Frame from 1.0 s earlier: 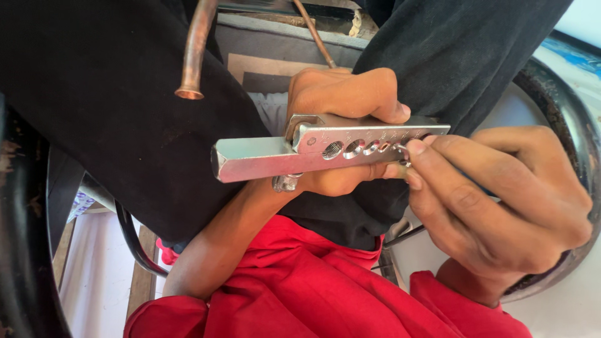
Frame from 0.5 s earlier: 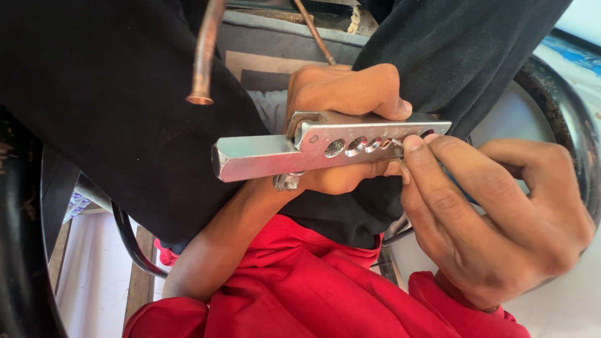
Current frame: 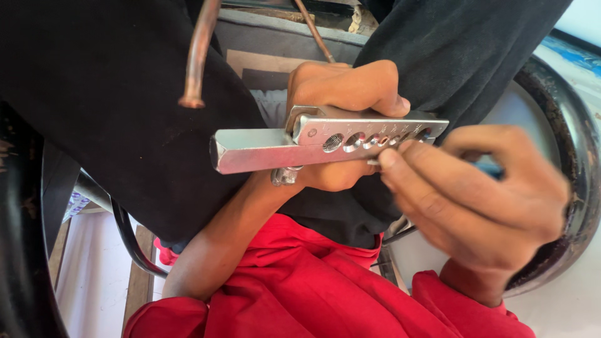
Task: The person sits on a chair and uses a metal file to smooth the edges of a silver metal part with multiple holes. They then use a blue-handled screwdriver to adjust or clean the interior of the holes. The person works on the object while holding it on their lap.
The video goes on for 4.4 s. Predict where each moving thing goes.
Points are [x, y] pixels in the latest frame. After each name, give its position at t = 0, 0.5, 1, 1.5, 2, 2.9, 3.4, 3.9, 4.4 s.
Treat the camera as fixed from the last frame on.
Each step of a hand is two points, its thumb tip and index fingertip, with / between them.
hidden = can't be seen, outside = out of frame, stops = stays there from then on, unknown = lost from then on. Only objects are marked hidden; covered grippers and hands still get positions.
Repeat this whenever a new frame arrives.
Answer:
silver flaring bar with holes: [332, 144] [329, 153] [327, 151] [331, 154] [333, 139] [374, 152] [305, 114] [327, 113] [280, 64]
blue-handled deburring tool: [481, 166] [455, 181] [448, 183] [462, 196] outside hidden hidden hidden hidden
left hand: [404, 147]/[386, 108] [408, 160]/[387, 114] [407, 160]/[381, 117] [404, 158]/[384, 124] [375, 182]/[369, 140] [358, 148]/[355, 133] [348, 131]/[346, 121] [343, 128]/[341, 124] [346, 89]/[351, 96]
right hand: [390, 163]/[397, 145] [407, 162]/[416, 140] [405, 162]/[405, 141] [389, 180]/[387, 165] [354, 314]/[363, 334] unknown

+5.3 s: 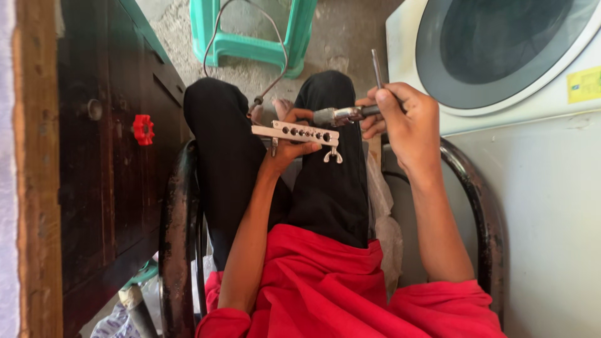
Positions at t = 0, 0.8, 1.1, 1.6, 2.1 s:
metal flaring yoke with T-handle: [349, 114] [330, 118] [328, 119] [330, 124] [323, 126]
left hand: [320, 147]/[313, 119] [327, 142]/[325, 118] [325, 143]/[323, 118] [325, 155]/[319, 108] [329, 158]/[322, 111]
right hand: [379, 90]/[368, 96] [348, 97]/[348, 74] [334, 124]/[331, 105] [333, 123]/[334, 111] [325, 123]/[327, 115]

